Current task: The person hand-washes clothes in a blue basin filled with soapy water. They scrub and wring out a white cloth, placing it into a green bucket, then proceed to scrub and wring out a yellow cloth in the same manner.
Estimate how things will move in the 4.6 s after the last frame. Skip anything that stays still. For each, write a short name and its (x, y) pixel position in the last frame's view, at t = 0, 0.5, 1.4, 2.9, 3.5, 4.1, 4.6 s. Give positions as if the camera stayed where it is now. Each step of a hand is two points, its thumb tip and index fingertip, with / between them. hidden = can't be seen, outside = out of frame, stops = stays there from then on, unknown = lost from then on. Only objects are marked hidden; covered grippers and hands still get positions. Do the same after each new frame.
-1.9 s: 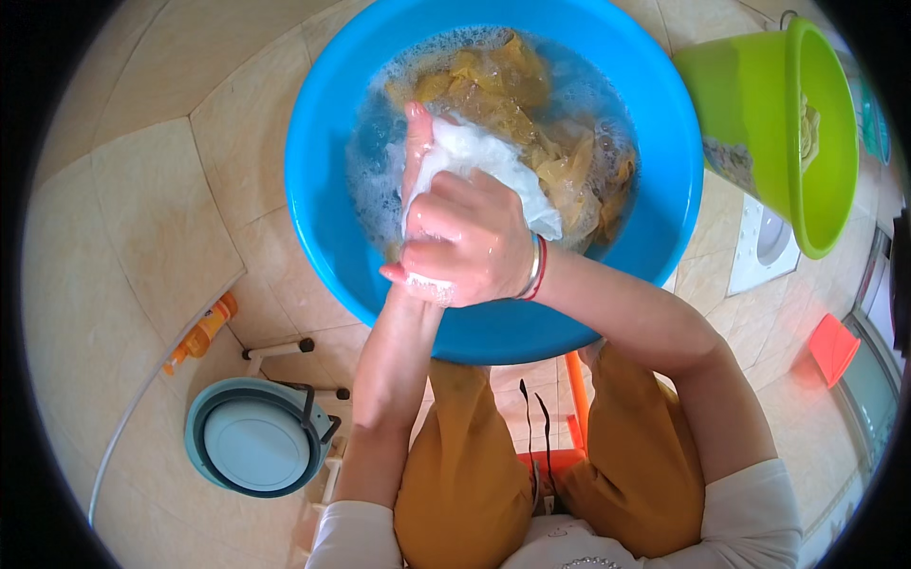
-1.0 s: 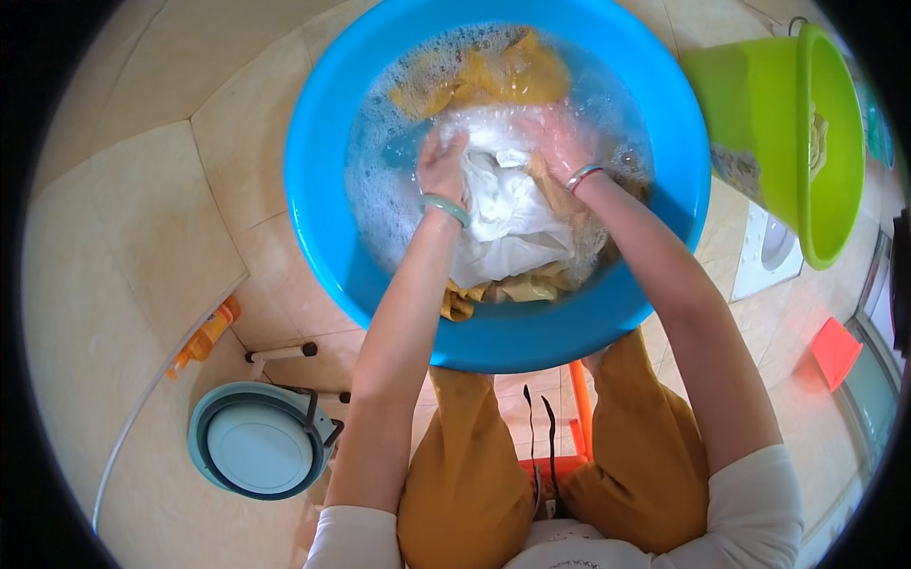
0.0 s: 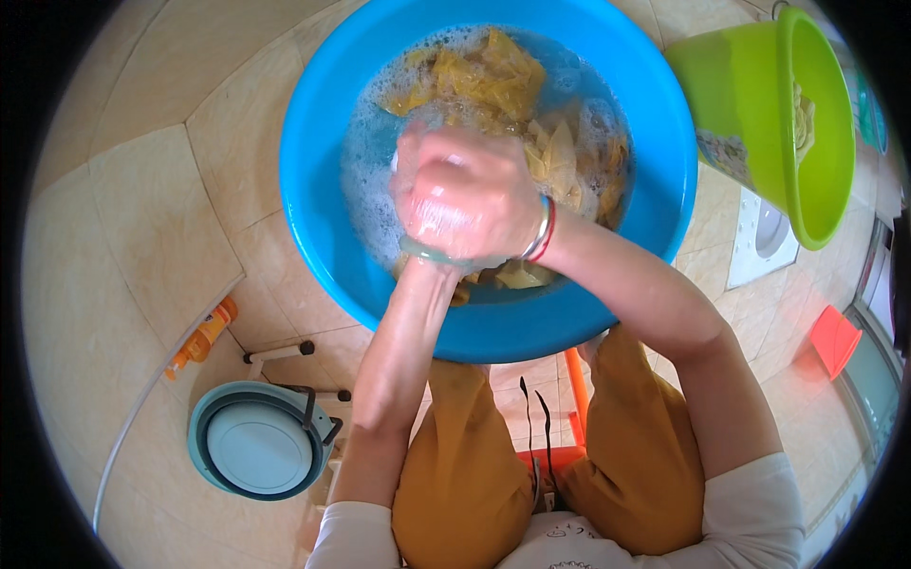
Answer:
white cloth: (455, 164) (486, 160) (499, 181) (540, 151) (718, 340) (529, 265) (490, 238)
left hand: (432, 137)/(447, 119) (454, 146)/(399, 106) (458, 147)/(446, 120) (704, 222)/(644, 101) (786, 348)/(762, 290) (655, 223)/(632, 180) (621, 201)/(583, 180)
right hand: (422, 187)/(447, 185) (587, 101)/(590, 85) (480, 138)/(461, 116) (843, 129)/outside (857, 365)/outside (510, 156)/(563, 141) (535, 90)/(565, 96)

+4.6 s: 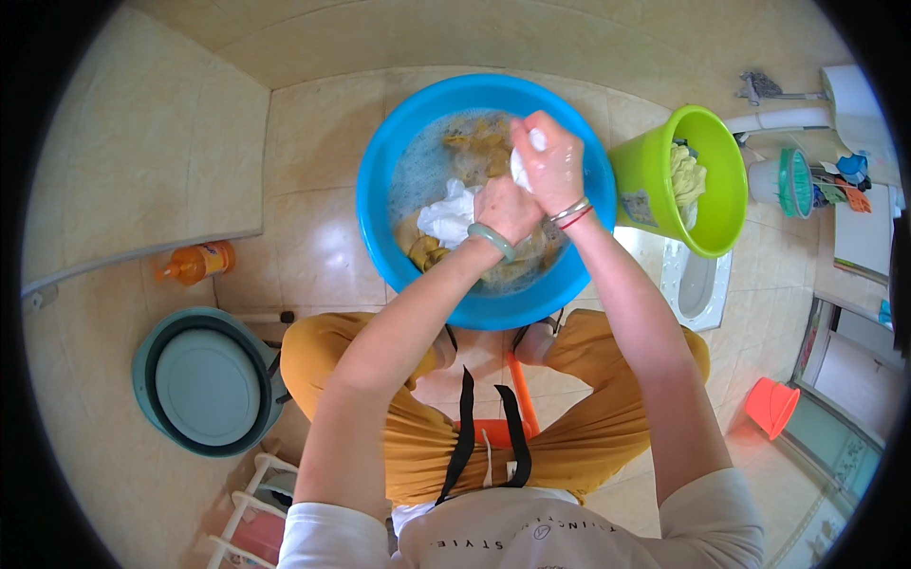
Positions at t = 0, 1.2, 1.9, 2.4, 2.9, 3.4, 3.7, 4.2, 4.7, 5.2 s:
white cloth: (477, 202) (538, 228) (541, 237) (522, 255) (501, 264) (508, 271) (525, 282) (514, 296) (518, 292) (521, 288)
left hand: (548, 197)/(529, 192) (501, 196)/(526, 204) (531, 231)/(525, 245) (500, 180)/(523, 207) (503, 181)/(534, 216) (531, 191)/(556, 206) (554, 216)/(576, 231) (566, 215)/(581, 224) (552, 207)/(567, 218) (571, 208)/(584, 224)
right hand: (514, 125)/(525, 133) (530, 227)/(514, 204) (536, 186)/(535, 172) (541, 197)/(555, 177) (542, 208)/(546, 192) (564, 217)/(552, 204) (631, 193)/(571, 162) (550, 170)/(546, 164) (547, 153)/(547, 169) (591, 162)/(547, 140)

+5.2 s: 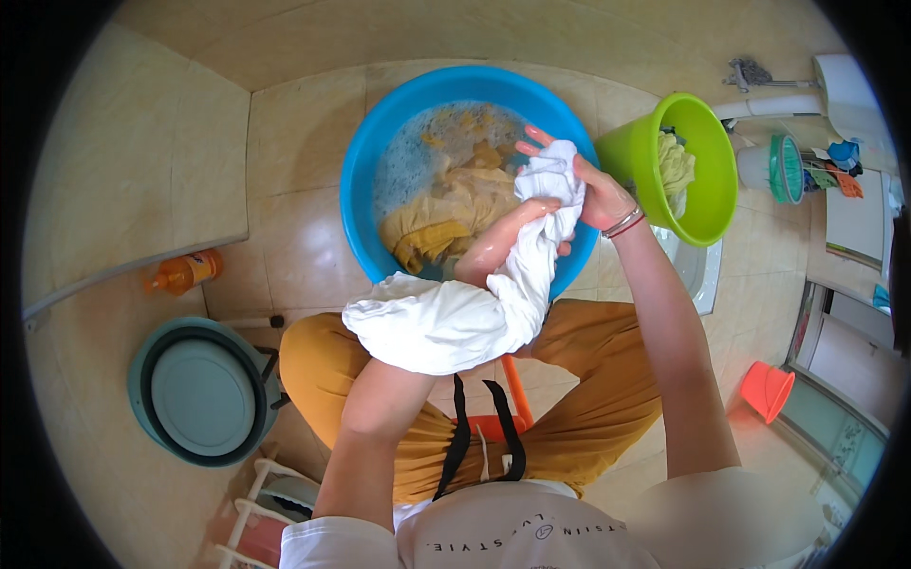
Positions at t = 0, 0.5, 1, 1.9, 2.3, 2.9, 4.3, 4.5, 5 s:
white cloth: (505, 284) (501, 302) (502, 313) (471, 276) (430, 255) (503, 78) (649, 121) (613, 138) (650, 167)
left hand: (554, 201)/(568, 216) (587, 235)/(584, 218) (570, 249)/(564, 232) (514, 190)/(525, 197) (466, 179)/(494, 177) (502, 126)/(503, 121) (517, 133)/(553, 132) (508, 107)/(576, 102) (637, 137)/(640, 122)
right hand: (572, 153)/(527, 131) (515, 165)/(506, 171) (507, 166)/(513, 192) (518, 216)/(496, 188) (484, 271)/(474, 228) (555, 130)/(536, 115) (766, 164)/(742, 100) (714, 209)/(698, 113) (727, 201)/(692, 159)

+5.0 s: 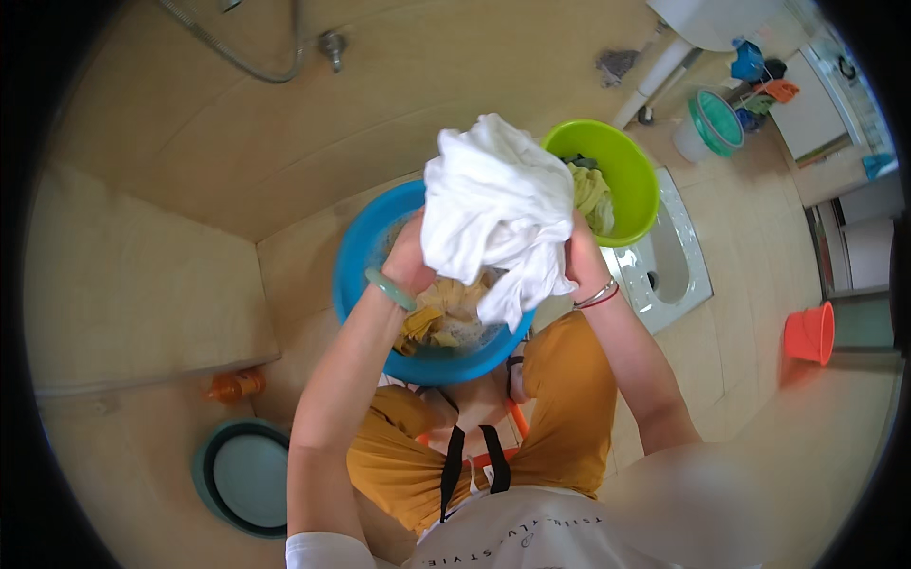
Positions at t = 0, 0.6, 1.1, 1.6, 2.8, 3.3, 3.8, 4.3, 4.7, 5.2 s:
white cloth: (498, 213) (629, 182) (600, 188) stops
yellow cloth: (441, 310) (441, 310) (441, 310) (441, 310) (426, 284) (401, 278) (422, 286) (417, 293) (422, 283) (420, 264)
left hand: (458, 204)/(475, 188) (620, 147)/(610, 140) (574, 171)/(578, 179) (463, 216)/(476, 219) (411, 306)/(407, 292) (374, 270)/(375, 265) (410, 329)/(406, 319) (392, 351)/(390, 340) (407, 345)/(396, 311) (408, 295)/(406, 283)
right hand: (563, 203)/(533, 187) (655, 189)/(648, 172) (628, 188)/(615, 185) (498, 223)/(484, 221) (455, 294)/(452, 275) (431, 298)/(429, 275) (444, 316)/(432, 302) (453, 274)/(438, 263) (466, 245)/(463, 242) (456, 221)/(460, 213)

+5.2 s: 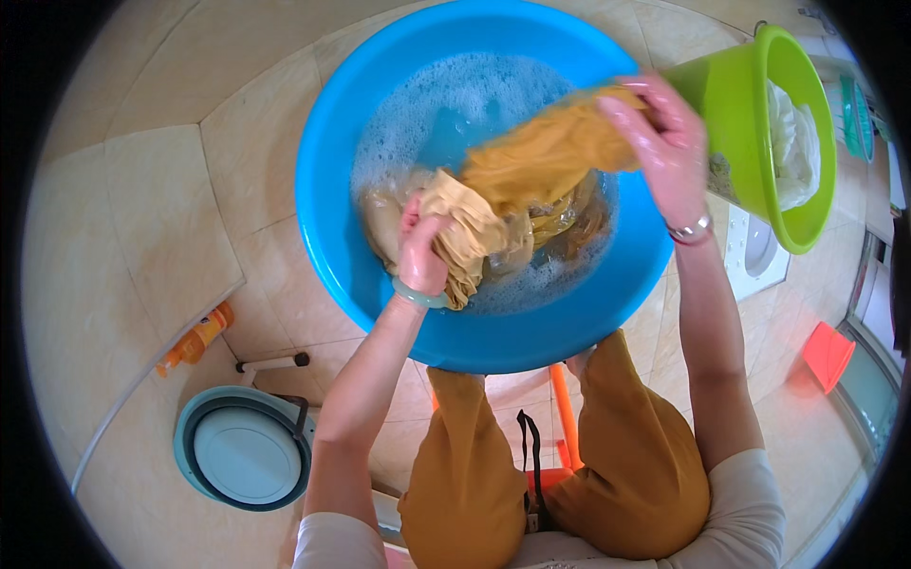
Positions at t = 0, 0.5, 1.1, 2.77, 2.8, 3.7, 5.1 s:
yellow cloth: (498, 192) (478, 200) (477, 190) (481, 201) (483, 199) (474, 188) (486, 190)
left hand: (447, 217)/(443, 189) (447, 180)/(443, 143) (452, 146)/(473, 127) (424, 138)/(460, 138) (426, 138)/(462, 141) (427, 143)/(447, 134) (438, 141)/(461, 132)
right hand: (598, 109)/(607, 93) (501, 154)/(500, 104) (433, 285)/(445, 268) (409, 309)/(427, 289) (406, 305)/(428, 285) (496, 144)/(511, 115) (510, 114)/(518, 116)

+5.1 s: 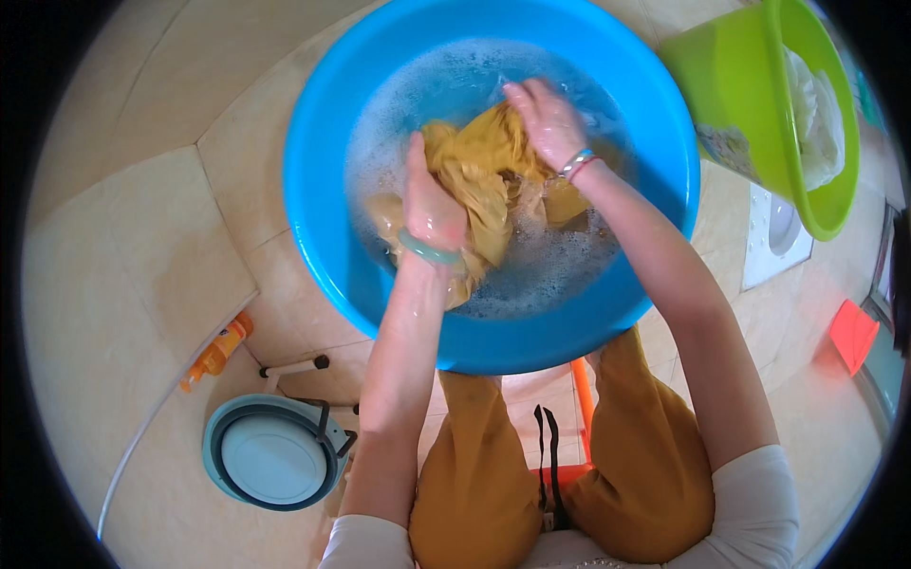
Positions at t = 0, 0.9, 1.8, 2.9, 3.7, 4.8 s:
yellow cloth: (481, 185) (471, 183) (471, 191) (484, 206) (475, 209) (466, 181)
left hand: (425, 138)/(449, 126) (382, 136)/(440, 125) (427, 134)/(430, 117) (453, 183)/(475, 190) (518, 182)/(525, 174) (416, 167)/(419, 153)
right hand: (500, 100)/(510, 101) (382, 267)/(402, 250) (498, 128)/(501, 108) (498, 157)/(509, 160) (528, 140)/(532, 115) (511, 119)/(529, 92)

